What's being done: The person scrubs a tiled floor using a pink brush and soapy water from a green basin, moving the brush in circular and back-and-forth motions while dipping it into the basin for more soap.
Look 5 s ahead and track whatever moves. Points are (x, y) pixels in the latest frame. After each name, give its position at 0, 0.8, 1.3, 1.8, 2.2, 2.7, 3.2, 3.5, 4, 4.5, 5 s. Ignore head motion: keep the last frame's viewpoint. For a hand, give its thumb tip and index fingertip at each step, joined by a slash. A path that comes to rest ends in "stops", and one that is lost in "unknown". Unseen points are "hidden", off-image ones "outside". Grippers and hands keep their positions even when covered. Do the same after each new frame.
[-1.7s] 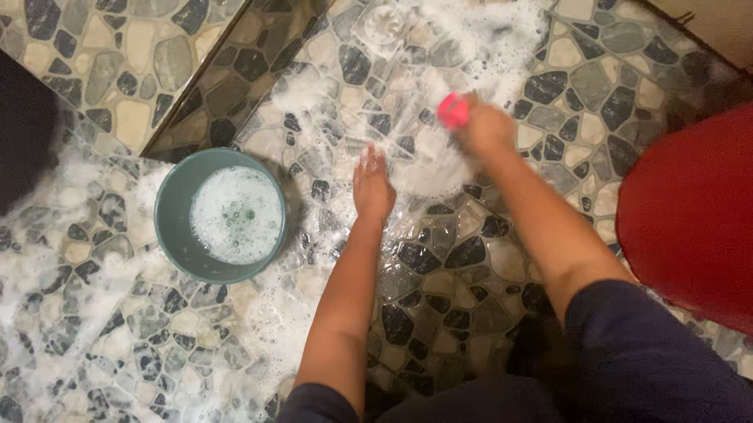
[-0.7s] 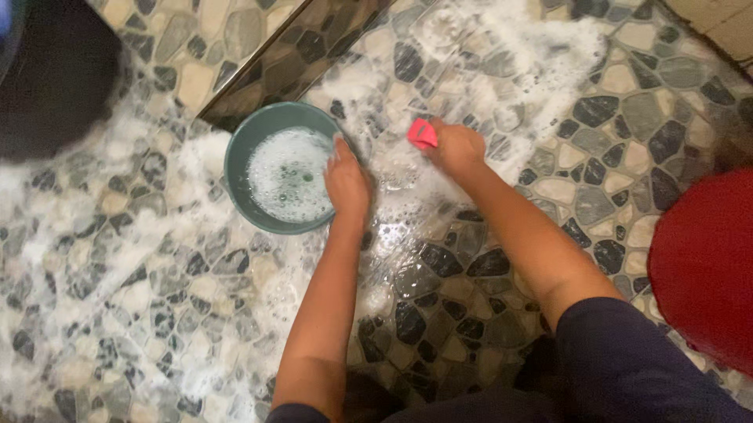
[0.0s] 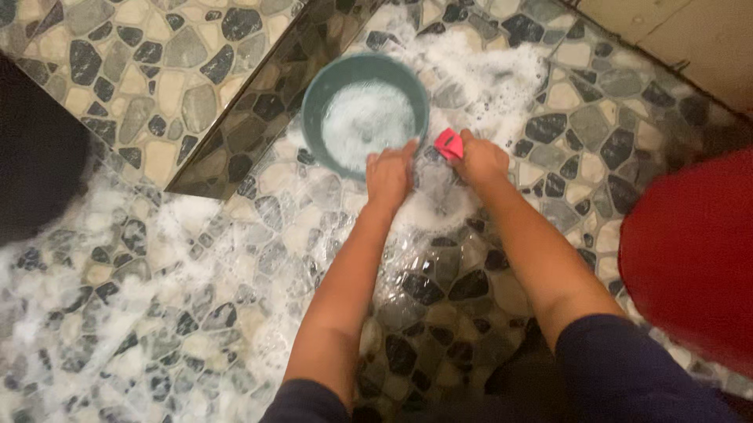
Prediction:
pink scrub brush: (452, 147) (474, 114) (497, 118) (476, 111) (479, 82) (487, 70) (512, 113) (615, 85) (582, 87) (466, 92) (456, 70)
green plastic basin: (366, 116) (364, 120) (356, 108) (356, 108) (356, 108) (356, 108) (337, 105) (392, 144) (519, 230) (546, 224) (546, 224)
left hand: (404, 163)/(411, 141) (400, 164)/(403, 145) (375, 139)/(377, 119) (453, 63)/(465, 63) (413, 105)/(411, 56) (410, 103)/(409, 67) (367, 63)/(376, 62) (389, 94)/(397, 79) (480, 181)/(483, 173) (403, 94)/(409, 77) (392, 119)/(386, 94)
right hand: (448, 163)/(464, 144) (470, 114)/(485, 89) (493, 123)/(512, 102) (458, 122)/(483, 113) (470, 93)/(487, 88) (472, 89)/(490, 79) (501, 119)/(520, 101) (611, 55)/(619, 65) (565, 84)/(594, 70) (455, 112)/(473, 94) (440, 90)/(459, 79)

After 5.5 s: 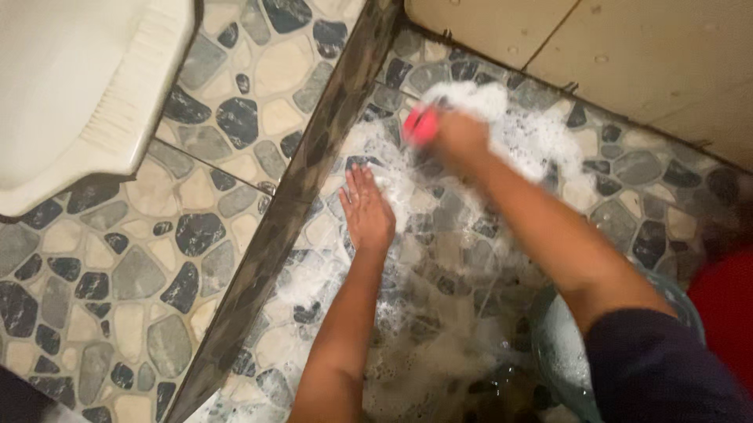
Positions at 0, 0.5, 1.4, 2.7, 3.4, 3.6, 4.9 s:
pink scrub brush: (422, 127) (388, 137) (389, 90) (436, 78) (372, 113) (345, 143) hidden
left hand: (381, 197)/(364, 168) (377, 195)/(360, 168) (374, 193)/(352, 172) (377, 190)/(354, 169) (375, 183)/(359, 157) (355, 188)/(351, 174) (349, 209)/(357, 191)
right hand: (421, 140)/(430, 123) (393, 153)/(399, 128) (393, 104)/(400, 91) (432, 107)/(445, 82) (381, 122)/(384, 106) (357, 153)/(358, 137) (375, 216)/(380, 204)

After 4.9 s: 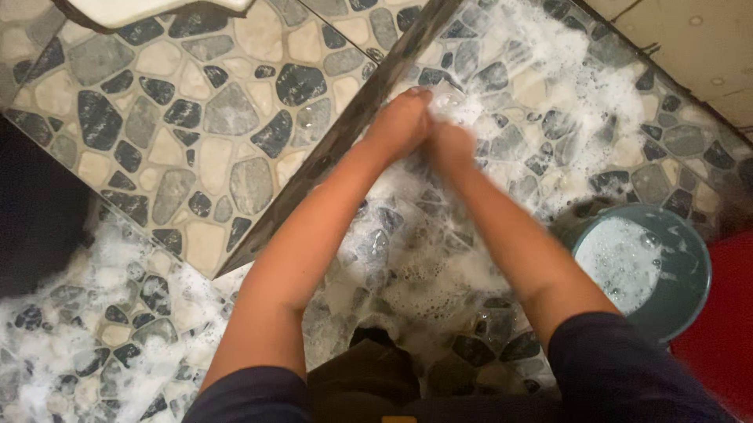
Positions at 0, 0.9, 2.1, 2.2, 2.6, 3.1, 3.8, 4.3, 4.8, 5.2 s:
pink scrub brush: hidden (466, 213) (617, 107) (611, 107) (643, 79) (622, 72) (494, 104) (471, 80) (451, 55) (421, 79)
left hand: (415, 113)/(427, 99) (477, 136)/(492, 120) (488, 149)/(498, 113) (492, 150)/(498, 114) (498, 147)/(497, 111) (494, 142)/(492, 107) (487, 138)/(477, 114) (490, 136)/(467, 115) stops
right hand: (423, 140)/(430, 132) (475, 226)/(483, 204) (590, 129)/(626, 113) (586, 129)/(619, 116) (612, 102)/(647, 87) (596, 98)/(627, 80) (505, 106)/(511, 84) (486, 83)/(494, 61) (464, 64)/(474, 43) (436, 83)/(435, 64)

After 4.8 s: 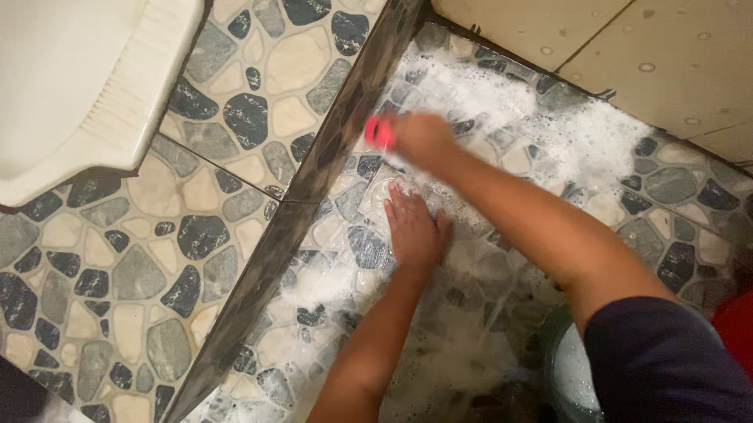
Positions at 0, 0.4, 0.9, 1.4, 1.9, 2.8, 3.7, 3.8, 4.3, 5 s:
pink scrub brush: (382, 134) (358, 165) (383, 147) (399, 161) (358, 175) (384, 131) (431, 128) (453, 82) (321, 164) (391, 51)
left hand: (441, 212)/(412, 194) (440, 214)/(414, 190) (438, 210)/(408, 190) (387, 193)/(370, 167) (378, 220)/(333, 193) (382, 234)/(328, 195) (384, 233)/(336, 192) (385, 236)/(336, 194) (312, 213)/(310, 193) (358, 209)/(344, 188)
right hand: (398, 140)/(404, 116) (374, 165)/(369, 146) (403, 155)/(404, 131) (413, 159)/(411, 143) (373, 180)/(378, 160) (381, 154)/(389, 137) (440, 150)/(450, 125) (441, 103)/(464, 80) (335, 178)/(335, 158) (403, 58)/(408, 41)

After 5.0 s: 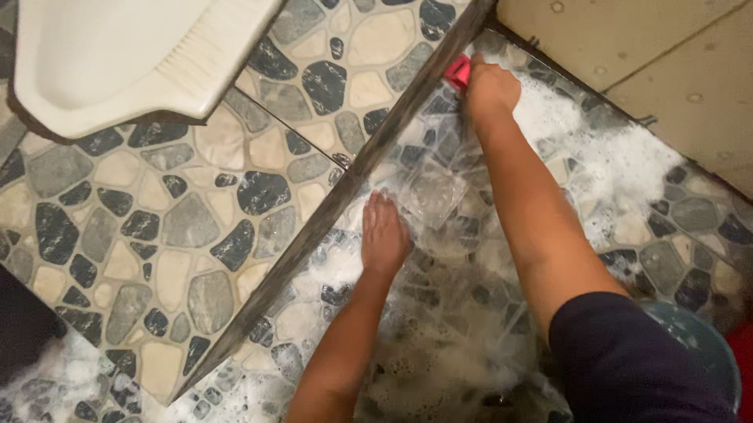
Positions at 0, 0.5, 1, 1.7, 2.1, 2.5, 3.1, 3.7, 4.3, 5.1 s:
pink scrub brush: (460, 73) (377, 166) (385, 222) (482, 228) (538, 234) (526, 267) (552, 210) (671, 196) (717, 255) (610, 235)
green plastic basin: (661, 374) (661, 374) (661, 374) (661, 374) (661, 374) (661, 374) (661, 374) (665, 382) (608, 329) (446, 310)
left hand: (400, 221)/(388, 197) (357, 191)/(365, 172) (362, 210)/(376, 189) (436, 220)/(445, 211) (482, 226)/(488, 219) (488, 234)/(499, 221) (490, 234)/(486, 213) (624, 307)/(614, 274) (516, 252)/(527, 221) (510, 198)/(507, 168)
right hand: (470, 82)/(479, 67) (387, 178)/(390, 158) (391, 232)/(402, 222) (475, 251)/(483, 230) (532, 256)/(544, 233) (540, 285)/(541, 261) (550, 232)/(568, 221) (661, 214)/(692, 197) (700, 254)/(730, 240) (592, 251)/(633, 234)

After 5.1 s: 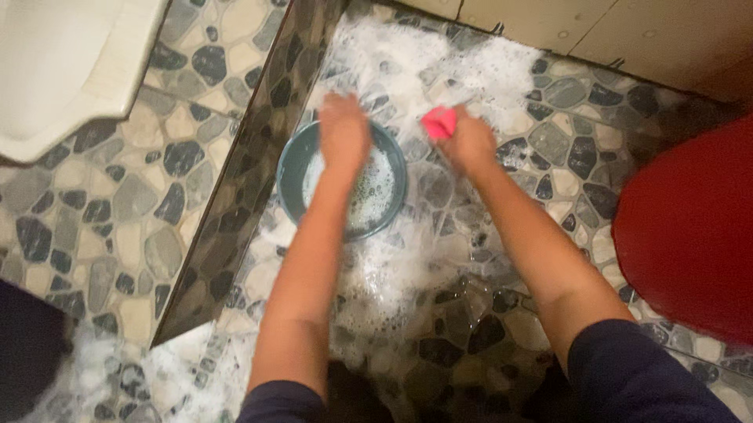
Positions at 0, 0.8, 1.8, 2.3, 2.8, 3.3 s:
pink scrub brush: (441, 125) (374, 70) (411, 86) (334, 72) (338, 74) (336, 84)
left hand: (360, 120)/(349, 101) (371, 156)/(346, 109) (357, 155)/(344, 135) (365, 161)/(354, 146) (363, 166)/(354, 148) (369, 170)/(357, 152)
right hand: (435, 140)/(456, 119) (384, 83)/(391, 70) (413, 97)/(414, 78) (347, 78)/(343, 67) (343, 85)/(349, 81) (340, 99)/(345, 83)

